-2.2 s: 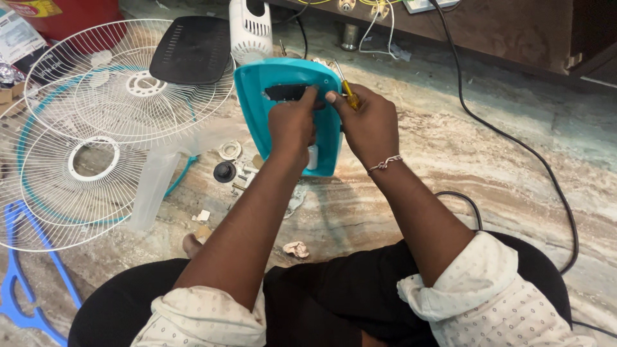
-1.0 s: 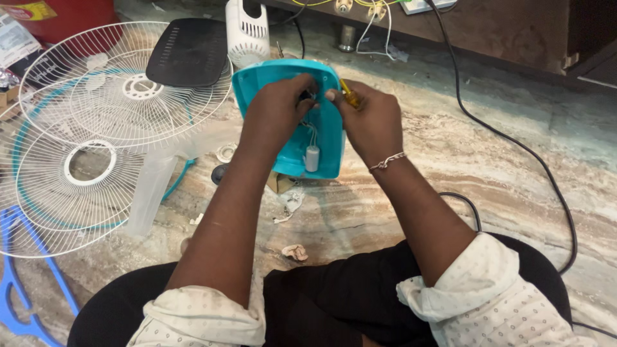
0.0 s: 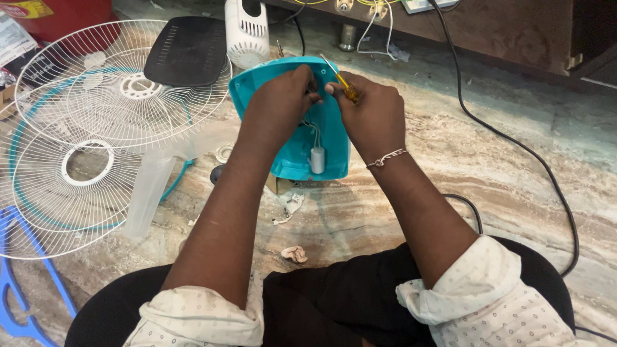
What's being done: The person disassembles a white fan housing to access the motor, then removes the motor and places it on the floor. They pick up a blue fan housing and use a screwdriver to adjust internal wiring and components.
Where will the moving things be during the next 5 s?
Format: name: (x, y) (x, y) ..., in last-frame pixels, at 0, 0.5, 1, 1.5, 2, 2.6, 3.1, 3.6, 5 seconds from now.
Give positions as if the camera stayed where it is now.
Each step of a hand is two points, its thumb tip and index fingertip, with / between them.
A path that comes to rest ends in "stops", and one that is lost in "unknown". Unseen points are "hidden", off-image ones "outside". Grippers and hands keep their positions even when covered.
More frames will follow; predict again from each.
teal plastic fan base housing: (292, 118) (289, 114) (296, 116) (309, 121) (313, 122) (327, 106) (334, 105) (325, 111) (321, 125)
yellow-handled screwdriver: (343, 84) (343, 84) (347, 84) (352, 94) (355, 84) (391, 54) (404, 57) (390, 70) (348, 92)
left hand: (318, 99)/(306, 89) (308, 97)/(302, 78) (315, 97)/(310, 77) (321, 103)/(315, 86) (327, 106)/(317, 92) (325, 87)/(315, 70) (343, 92)/(349, 106) (332, 83)/(355, 87) (335, 108)/(318, 95)
right hand: (327, 88)/(336, 78) (324, 88)/(335, 75) (336, 78)/(340, 54) (330, 106)/(337, 75) (334, 93)/(339, 85) (361, 71)/(365, 72) (373, 73)/(372, 77) (363, 77)/(363, 80) (344, 100)/(341, 90)

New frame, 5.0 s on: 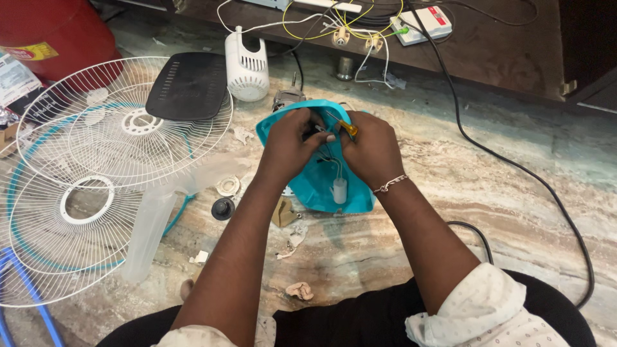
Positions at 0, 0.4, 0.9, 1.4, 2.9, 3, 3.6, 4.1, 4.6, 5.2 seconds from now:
teal plastic fan base housing: (320, 156) (320, 155) (322, 151) (324, 142) (324, 147) (324, 147) (332, 152) (341, 165) (338, 161) (333, 155)
yellow-handled screwdriver: (345, 125) (348, 119) (355, 111) (369, 101) (358, 107) (358, 107) (354, 114) (346, 131) (346, 116) (335, 129)
left hand: (332, 139)/(317, 128) (333, 139)/(321, 124) (326, 136)/(312, 115) (299, 118)/(303, 119) (332, 123)/(329, 116) (333, 123)/(329, 117) (328, 127)/(306, 85) (334, 151)/(323, 111) (333, 147)/(318, 117) (328, 140)/(312, 115)
right hand: (341, 133)/(339, 123) (341, 126)/(345, 122) (344, 117)/(349, 116) (354, 110)/(359, 106) (347, 115)/(352, 111) (347, 116)/(354, 115) (343, 122)/(345, 114) (341, 139)/(340, 128) (341, 134)/(342, 112) (342, 139)/(342, 103)

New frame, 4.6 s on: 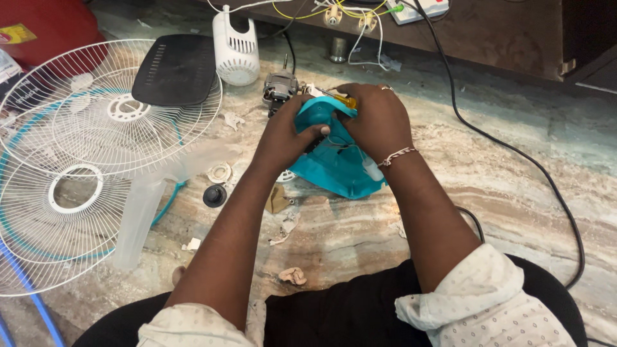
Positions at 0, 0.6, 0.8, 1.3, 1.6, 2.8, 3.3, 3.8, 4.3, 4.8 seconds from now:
teal plastic fan base housing: (335, 147) (329, 141) (322, 134) (329, 124) stops
yellow-handled screwdriver: (342, 99) (331, 113) (337, 111) (323, 130) (324, 129) (322, 130) (323, 128) (323, 126) (321, 127) (317, 128)
left hand: (329, 132)/(314, 101) (324, 124)/(307, 98) (316, 118)/(298, 94) (306, 111)/(288, 94) (310, 115)/(294, 99) (309, 113)/(294, 97) stops
right hand: (337, 118)/(338, 94) (338, 123)/(338, 85) (340, 119)/(350, 84) (320, 141)/(330, 133) (323, 139)/(331, 136) (317, 134)/(330, 137) (328, 131)/(324, 146) (328, 133)/(331, 147) (322, 134)/(328, 144) (315, 132)/(321, 144)

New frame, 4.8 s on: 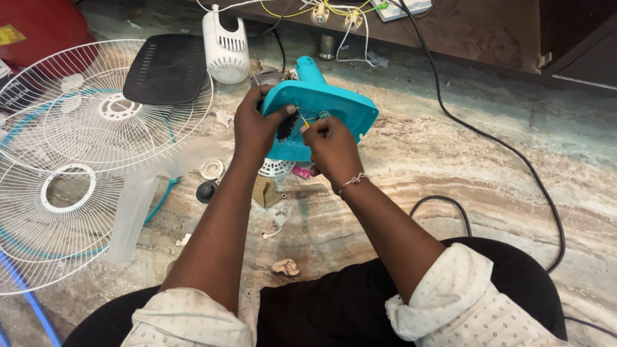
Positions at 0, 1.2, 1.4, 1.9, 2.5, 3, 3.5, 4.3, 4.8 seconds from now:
yellow-handled screwdriver: (306, 122) (304, 124) (306, 122) (308, 121) (306, 119) (312, 122) (314, 120) (315, 119) (321, 132)
right hand: (303, 126)/(309, 137) (300, 129)/(303, 139) (308, 124)/(302, 139) (313, 123)/(310, 137) (309, 124)/(310, 135) (309, 125)/(317, 126) (309, 121)/(312, 128) (313, 124)/(317, 127) (317, 115)/(314, 121)

